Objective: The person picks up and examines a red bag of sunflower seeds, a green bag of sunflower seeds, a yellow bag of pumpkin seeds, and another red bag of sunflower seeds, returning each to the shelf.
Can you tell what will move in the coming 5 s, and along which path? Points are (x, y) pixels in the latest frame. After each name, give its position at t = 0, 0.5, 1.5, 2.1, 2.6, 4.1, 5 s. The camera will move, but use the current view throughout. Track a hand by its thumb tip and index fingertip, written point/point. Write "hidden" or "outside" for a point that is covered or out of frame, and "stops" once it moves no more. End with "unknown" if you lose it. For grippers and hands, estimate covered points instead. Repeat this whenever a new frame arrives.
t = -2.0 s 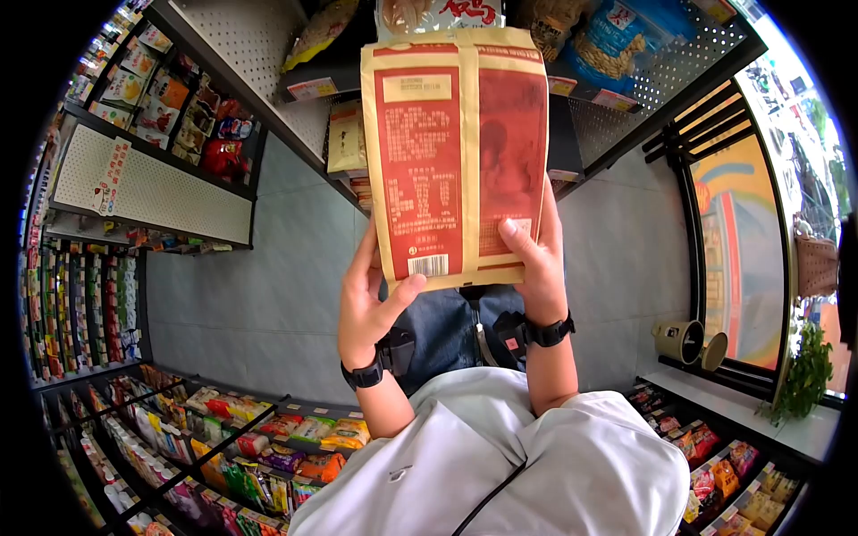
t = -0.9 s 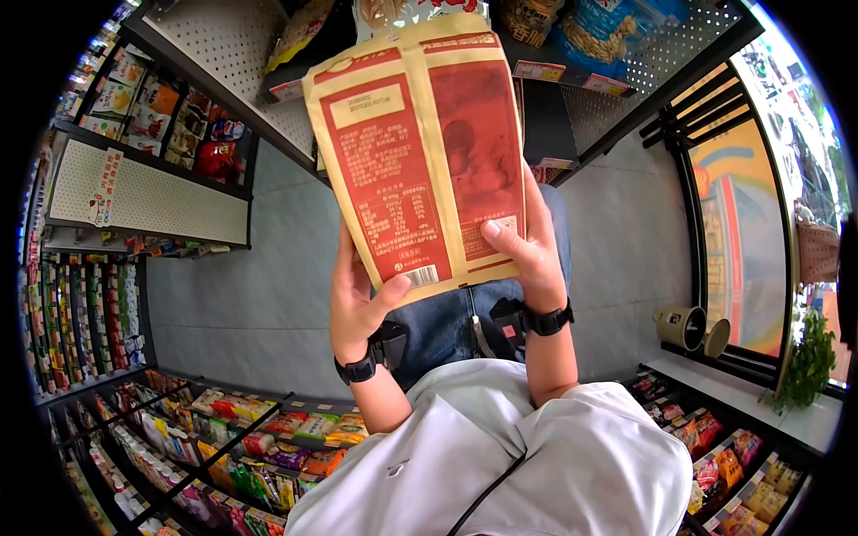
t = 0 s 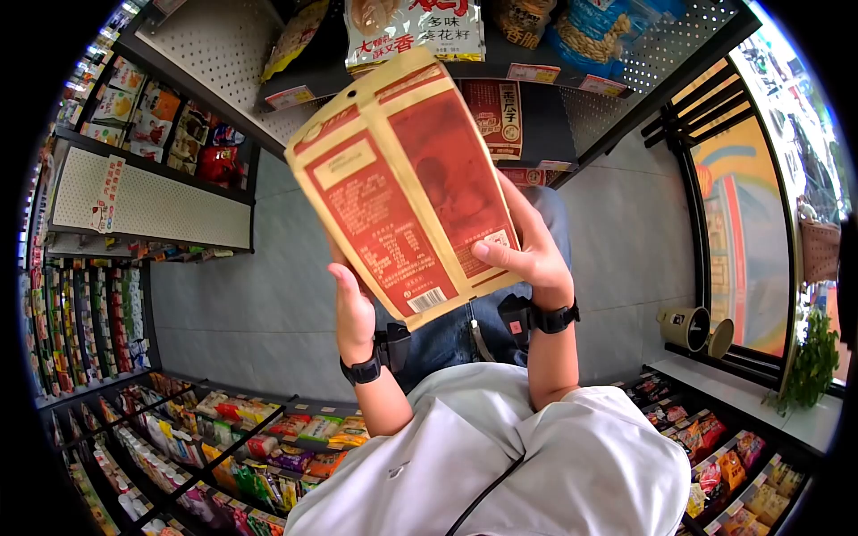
large red sunflower seed bag: (406, 188) (426, 205) (420, 162) (553, 170) (552, 117) stops
red sunflower seed bag: (493, 118) (493, 118) (493, 118) (493, 118) (493, 118) (483, 121) (452, 91)
left hand: (320, 267)/(344, 223) (321, 253)/(340, 208) (412, 230)/(405, 193) (475, 259)/(477, 246) (448, 264)/(451, 246) (443, 260)/(445, 244) (416, 164)/(418, 142)
right hand: (473, 251)/(478, 167) (479, 256)/(479, 171) (517, 260)/(546, 213) (567, 217)/(578, 194) (572, 132)/(582, 114) (499, 106)/(505, 95) (545, 156)/(525, 130)

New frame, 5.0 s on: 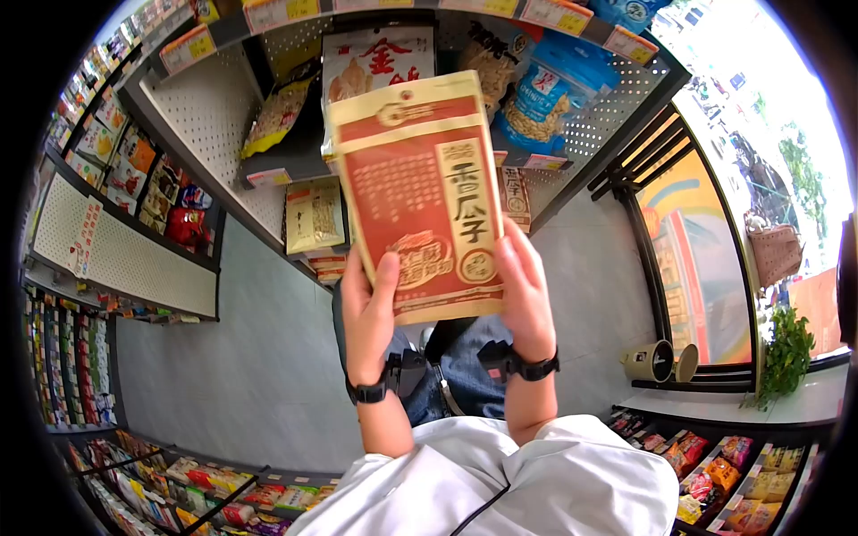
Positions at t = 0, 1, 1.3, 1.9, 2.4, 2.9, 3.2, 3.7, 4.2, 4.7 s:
red sunflower seed bag: (422, 201) (409, 261) (409, 262) (422, 246) (413, 258) (406, 278) (412, 276) (465, 240) (452, 244) (451, 247)
left hand: (392, 257)/(390, 235) (365, 296)/(377, 281) (363, 297)/(379, 287) (387, 297)/(359, 259) (399, 315)/(357, 261) (380, 307)/(348, 258) (375, 310)/(358, 263) (393, 327)/(398, 304) (401, 315)/(402, 317) (408, 316)/(404, 319)
right hand: (493, 243)/(477, 221) (475, 271)/(451, 270) (472, 269)/(449, 269) (482, 269)/(460, 259) (474, 270)/(452, 264) (467, 278)/(447, 279) (476, 276)/(455, 275) (517, 260)/(494, 256) (507, 262)/(484, 257) (503, 265)/(483, 262)

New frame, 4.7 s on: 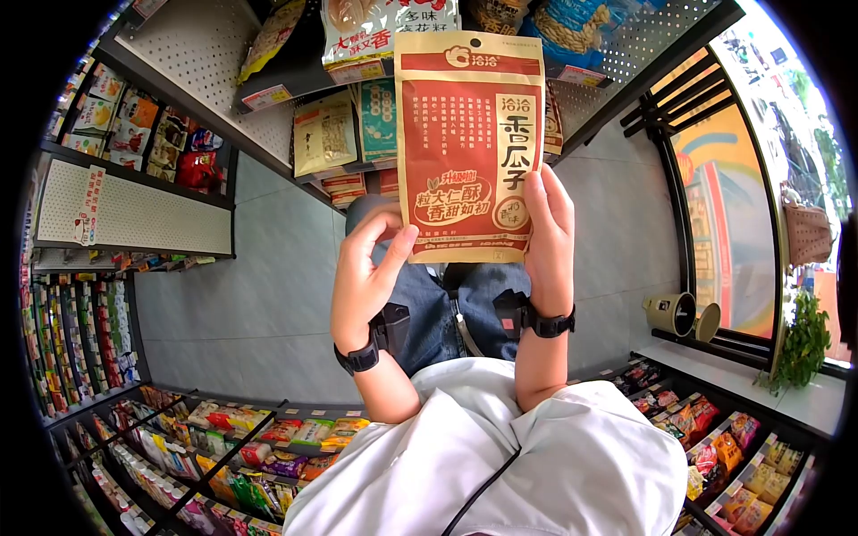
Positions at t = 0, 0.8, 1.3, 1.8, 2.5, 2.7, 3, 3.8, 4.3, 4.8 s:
red sunflower seed bag: (469, 149) (441, 154) (440, 158) (444, 163) (443, 186) (439, 184) (442, 183) (439, 177) (430, 169) (433, 168)
left hand: (416, 230)/(413, 234) (416, 235)/(411, 225) (414, 242)/(407, 234) (414, 242)/(393, 222) (407, 251)/(400, 237) (369, 233)/(380, 224) (383, 241)/(377, 223) (390, 244)/(384, 202) (392, 224)/(392, 199) (401, 228)/(400, 204)
right hand: (532, 173)/(508, 168) (488, 202)/(504, 144) (481, 211)/(521, 130) (482, 210)/(505, 172) (491, 204)/(486, 185) (490, 204)/(487, 190) (494, 204)/(491, 191) (495, 202)/(514, 156) (483, 199)/(484, 161) (499, 184)/(485, 161)

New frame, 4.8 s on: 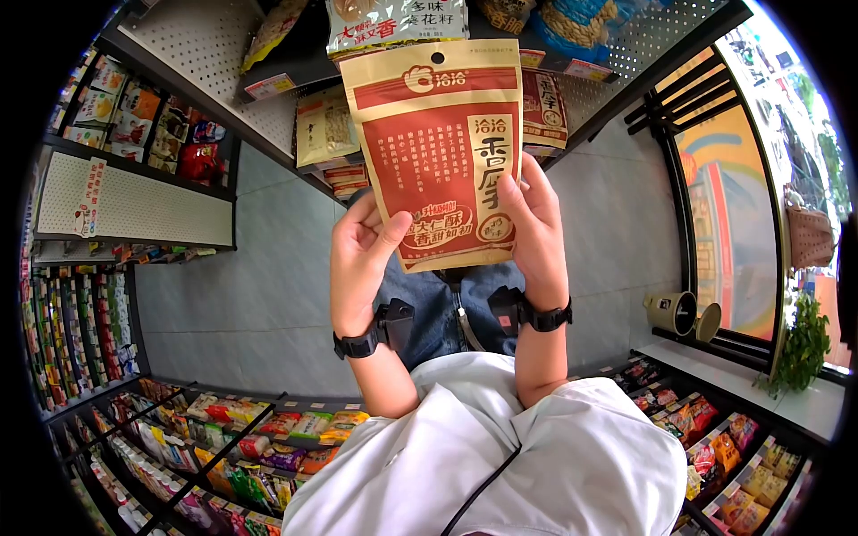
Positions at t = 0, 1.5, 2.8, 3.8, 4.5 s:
red sunflower seed bag: (438, 157) (472, 143) (426, 134) (424, 143) (414, 133)
left hand: (404, 217)/(404, 193) (367, 187)/(367, 164) (380, 192)/(382, 175) (389, 199)/(383, 178) (411, 207)/(374, 167)
right hand: (505, 174)/(491, 151) (503, 173)/(493, 149) (490, 162)/(465, 150) (490, 167)/(468, 152) (472, 172)/(498, 138)

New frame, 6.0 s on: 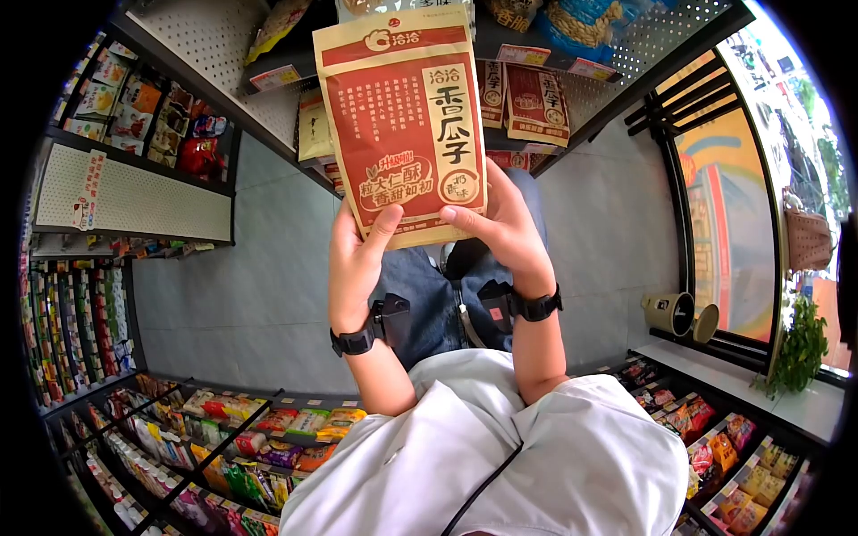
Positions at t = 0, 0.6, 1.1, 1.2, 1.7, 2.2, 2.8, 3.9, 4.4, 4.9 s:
red sunflower seed bag: (405, 130) (487, 167) (500, 95) (490, 95) (487, 103) stops
green sunflower seed bag: hidden (395, 103) (395, 103) (395, 103) (395, 103) (387, 104) (406, 149) (442, 141) (427, 150) (418, 153)
left hand: (396, 204)/(390, 183) (395, 211)/(397, 194) (381, 203)/(388, 184) (378, 203)/(383, 186) (383, 199)/(384, 185) (363, 198)/(367, 184) (375, 199)/(366, 180) (396, 194)/(376, 158) (381, 195)/(371, 208) (383, 196)/(367, 227)
right hand: (443, 212)/(452, 158) (518, 185)/(517, 172) (513, 104)/(516, 96) (502, 105)/(514, 97) (438, 113)/(455, 93) (412, 111)/(428, 98) (460, 163)/(461, 144) (494, 163)/(471, 154) (486, 166)/(460, 163) (478, 168)/(453, 162)

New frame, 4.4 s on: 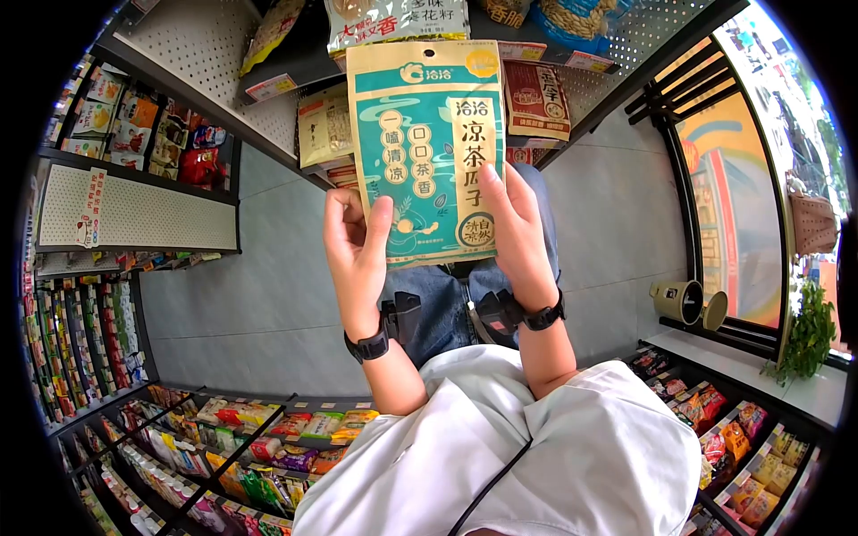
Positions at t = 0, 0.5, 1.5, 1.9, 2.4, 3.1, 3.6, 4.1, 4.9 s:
green sunflower seed bag: (428, 154) (419, 157) (435, 151) (460, 139) (484, 131) (431, 153) (418, 153) (414, 152) (418, 128)
left hand: (384, 201)/(375, 213) (387, 201)/(372, 233) (380, 210)/(383, 222) (392, 209)/(386, 191) (405, 208)/(386, 165) (359, 205)/(383, 178) (340, 226)/(364, 202) (344, 221)/(366, 194) (359, 221)/(370, 186)
right hand: (488, 166)/(461, 163) (480, 168)/(455, 163) (494, 167)/(469, 158) (507, 161)/(483, 148) (526, 161)/(504, 145) (498, 182)/(475, 153) (495, 186)/(460, 159) (491, 179)/(460, 178) (498, 174)/(476, 167)

